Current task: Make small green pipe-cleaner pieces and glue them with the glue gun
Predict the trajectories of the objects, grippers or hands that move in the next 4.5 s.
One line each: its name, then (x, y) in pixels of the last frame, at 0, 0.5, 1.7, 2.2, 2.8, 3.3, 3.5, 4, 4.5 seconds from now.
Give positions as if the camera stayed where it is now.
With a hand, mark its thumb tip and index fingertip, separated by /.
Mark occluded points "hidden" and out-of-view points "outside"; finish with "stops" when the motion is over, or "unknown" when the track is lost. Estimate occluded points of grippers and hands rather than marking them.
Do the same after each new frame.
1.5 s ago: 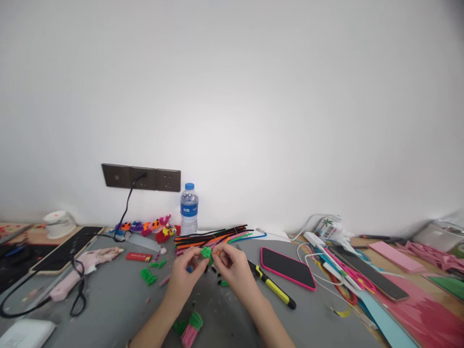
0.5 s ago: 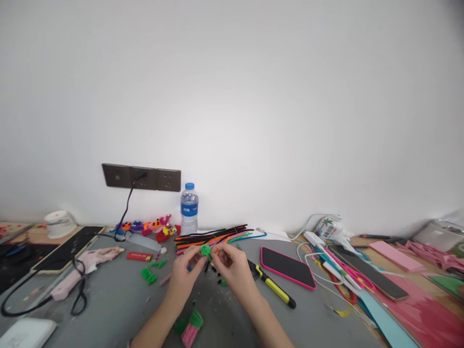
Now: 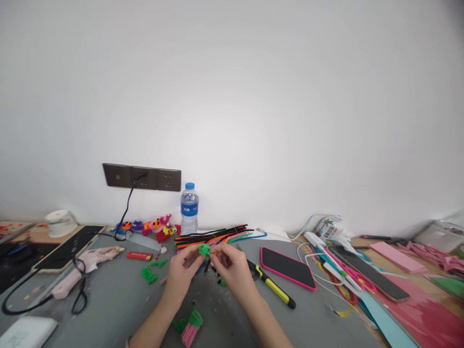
right hand: (214, 255)/(210, 257) (212, 256)/(207, 257) (210, 257)/(208, 257) (212, 256)/(211, 259) (217, 250)/(220, 250) (210, 256)/(213, 260) stops

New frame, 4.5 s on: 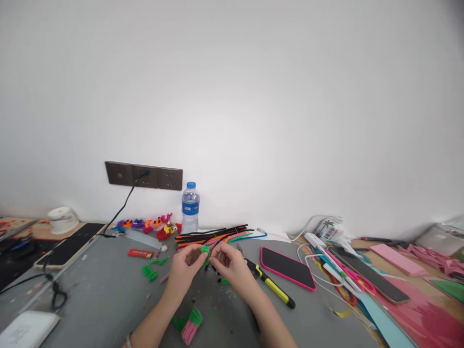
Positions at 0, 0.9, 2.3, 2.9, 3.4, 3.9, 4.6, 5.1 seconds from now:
right hand: (212, 258)/(213, 261) (208, 259)/(213, 257) (214, 251)/(217, 254) (216, 250)/(218, 254) (218, 246)/(219, 249) (157, 280)/(149, 273) (35, 312)/(33, 311) (67, 279)/(87, 256)

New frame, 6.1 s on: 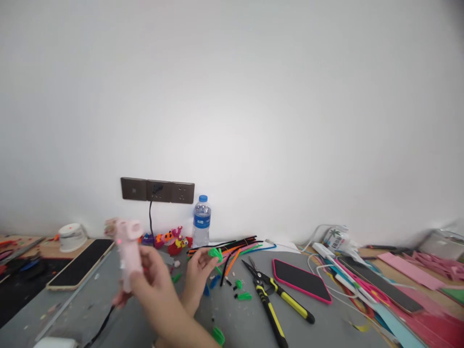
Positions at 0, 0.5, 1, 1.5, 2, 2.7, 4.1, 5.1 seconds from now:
green pipe-cleaner piece: (215, 254) (206, 249) (197, 244) (197, 245) (198, 245) (199, 245) (199, 249) (205, 248)
pink hot glue gun: (127, 244) (241, 247) (235, 254) (231, 255) (232, 254) (232, 252) (106, 309) (150, 254)
right hand: (121, 274)/(129, 255) (231, 263)/(227, 259) (235, 262)/(219, 267) (230, 263)/(216, 275) (230, 262)/(219, 278) (230, 264)/(218, 276) (98, 336)/(99, 315) (212, 253)/(206, 248)

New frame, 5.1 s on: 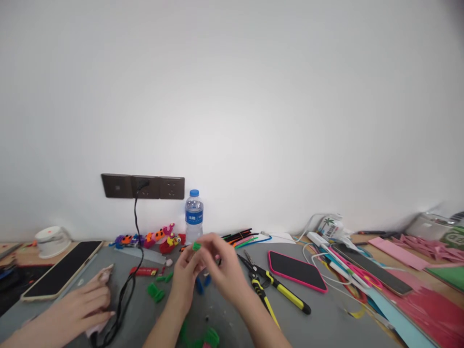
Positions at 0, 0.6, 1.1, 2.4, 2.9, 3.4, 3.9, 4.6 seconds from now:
green pipe-cleaner piece: (196, 246) (209, 255) (214, 259) (215, 260) (216, 260) (215, 260) (213, 258) (211, 256)
left hand: (202, 251)/(200, 246) (209, 254)/(206, 254) (214, 257)/(210, 255) (214, 258)/(212, 257) (214, 258)/(212, 258) (214, 256)/(212, 256) (212, 254)/(210, 256) (210, 253)/(206, 255)
right hand: (203, 252)/(195, 248) (223, 250)/(223, 251) (221, 256)/(222, 258) (226, 258)/(225, 261) (226, 259)/(225, 261) (227, 257)/(226, 259) (229, 248)/(226, 247) (250, 269)/(252, 262)

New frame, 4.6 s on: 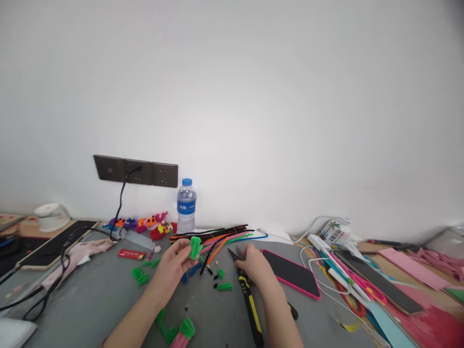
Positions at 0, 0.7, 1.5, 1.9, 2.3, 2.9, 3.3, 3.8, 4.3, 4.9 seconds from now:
green pipe-cleaner piece: (195, 247) (195, 248) (201, 256) stops
yellow and black shears: (248, 278) (239, 283) (227, 283) (227, 284) (227, 285) (227, 287) (226, 286) (226, 288) stops
left hand: (193, 244)/(191, 246) (195, 246)/(194, 245) (201, 250)/(202, 252) (203, 254)/(204, 256) (201, 251)/(200, 253) stops
right hand: (238, 264)/(241, 257) (228, 268)/(228, 258) (212, 272)/(214, 256) (212, 272)/(215, 258) (212, 272)/(216, 258) (213, 276)/(214, 261) (212, 275)/(213, 260) (211, 271)/(212, 250) (210, 273)/(213, 252) (213, 268)/(220, 253)

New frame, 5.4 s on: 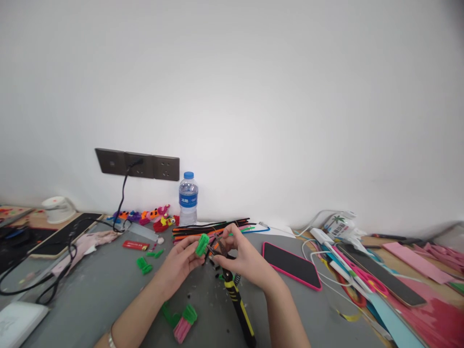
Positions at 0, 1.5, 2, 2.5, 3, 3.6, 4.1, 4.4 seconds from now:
left hand: (201, 241)/(202, 239) (203, 244)/(203, 244) (205, 247)/(200, 247) stops
right hand: (215, 257)/(223, 243) (214, 256)/(221, 244) (214, 256)/(214, 245) (214, 255)/(214, 246) (221, 241)/(218, 244) (220, 243)/(216, 244) (215, 253)/(212, 245) (213, 259)/(212, 253)

